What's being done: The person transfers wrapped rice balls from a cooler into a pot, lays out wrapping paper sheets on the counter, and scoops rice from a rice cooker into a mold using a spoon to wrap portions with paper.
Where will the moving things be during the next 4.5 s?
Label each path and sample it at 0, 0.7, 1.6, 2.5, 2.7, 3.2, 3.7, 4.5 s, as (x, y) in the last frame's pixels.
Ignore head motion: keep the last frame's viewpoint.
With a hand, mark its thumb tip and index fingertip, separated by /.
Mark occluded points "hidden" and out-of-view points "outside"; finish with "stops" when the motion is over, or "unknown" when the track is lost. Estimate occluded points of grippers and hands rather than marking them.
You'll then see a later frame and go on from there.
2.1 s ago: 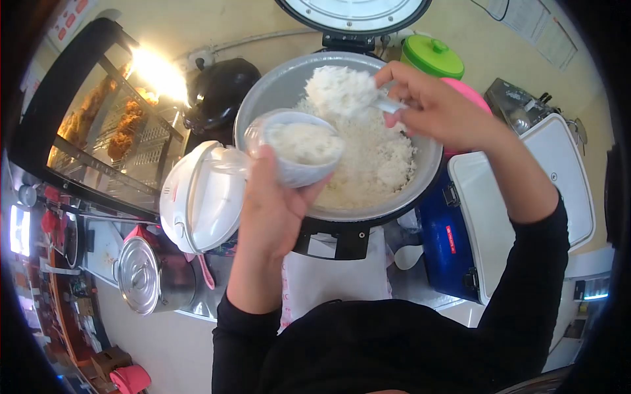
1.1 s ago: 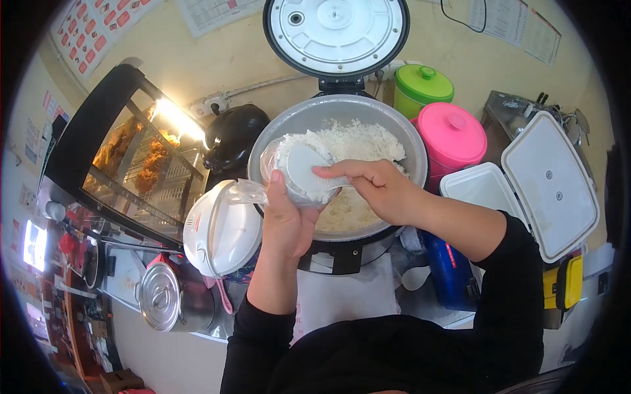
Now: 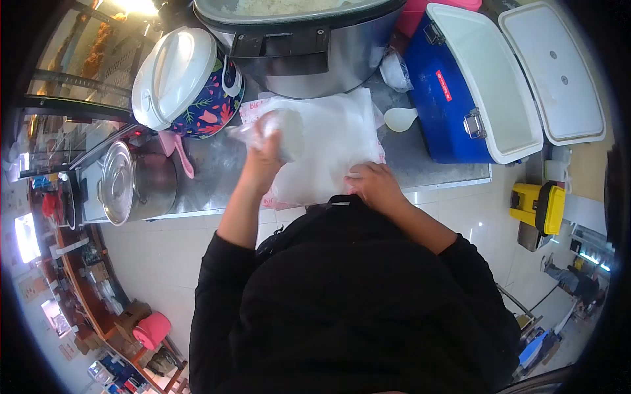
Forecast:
plastic-covered rice mold bowl: (279, 135) (271, 146) (232, 153) stops
white paper rice wrapper: (323, 148) (319, 150) (324, 165) (324, 148) (325, 151) (325, 166) (323, 162) (313, 145)
left hand: (277, 128)/(278, 117) (268, 149)/(256, 140) (329, 173)/(338, 155) (318, 139)/(291, 108) (317, 138)/(284, 103) (293, 166)/(299, 156) (298, 161)/(300, 150) (293, 135)/(301, 132)
right hand: (355, 190)/(350, 180) (347, 197)/(347, 193) (337, 128)/(340, 125) (336, 118)/(338, 107) (339, 122)/(328, 113) (368, 150)/(354, 150) (348, 153)/(347, 146) (338, 150)/(330, 136)

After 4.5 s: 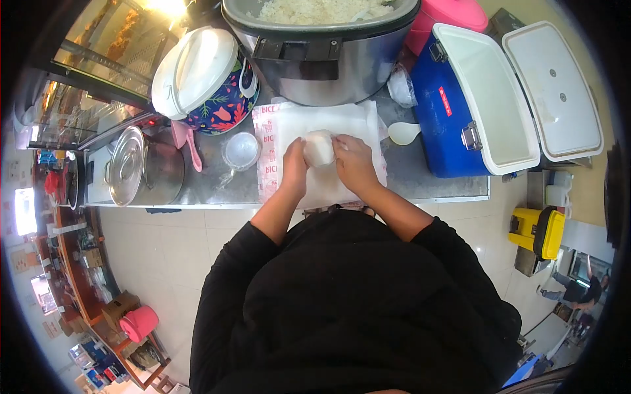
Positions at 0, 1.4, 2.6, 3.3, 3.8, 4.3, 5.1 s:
plastic-covered rice mold bowl: (241, 151) (241, 151) (187, 116) (176, 47) outside (189, 16) (167, 27)
white rice spoon: (358, 15) (358, 15) (323, 8) (317, 27) outside outside hidden
white paper rice wrapper: (318, 150) hidden hidden (203, 165) stops
left hand: (301, 139)/(309, 137) (233, 148)/(221, 149) (150, 126)/(187, 92) (146, 60)/(174, 32) outside (152, 25)/(175, 17) (135, 40)/(158, 28)
right hand: (342, 156)/(335, 142) (407, 131)/(405, 118) (346, 2)/(338, 2) (327, 25)/(329, 27) outside outside (326, 33)/(311, 39)

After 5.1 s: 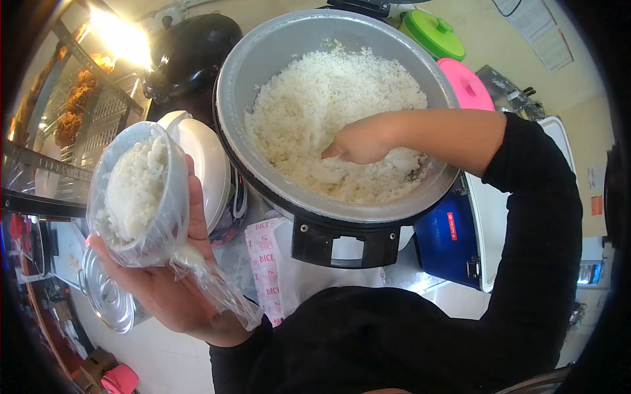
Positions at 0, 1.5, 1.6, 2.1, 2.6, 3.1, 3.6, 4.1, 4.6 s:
plastic-covered rice mold bowl: (140, 195) (231, 142) (220, 149) (221, 161) (365, 146) (369, 155) (364, 154) (286, 299) (330, 276)
white rice spoon: hidden (342, 106) (336, 114) (356, 145) (325, 95) (322, 113) (306, 107) (406, 141) (415, 131)
left hand: (93, 235)/(119, 172) (153, 163)/(202, 102) (136, 179)/(182, 113) (132, 200)/(190, 111) (325, 138)/(349, 101) (345, 140)/(339, 95) (289, 145)/(364, 96) (211, 326)/(262, 256) (337, 283)/(333, 265)
right hand: (347, 156)/(323, 154) (377, 101)/(361, 101) (366, 105)/(350, 107) (376, 141)/(357, 136) (457, 175)/(440, 123) (458, 189)/(445, 145) (446, 170)/(405, 149) (491, 257)/(486, 255) (378, 303)/(366, 299)

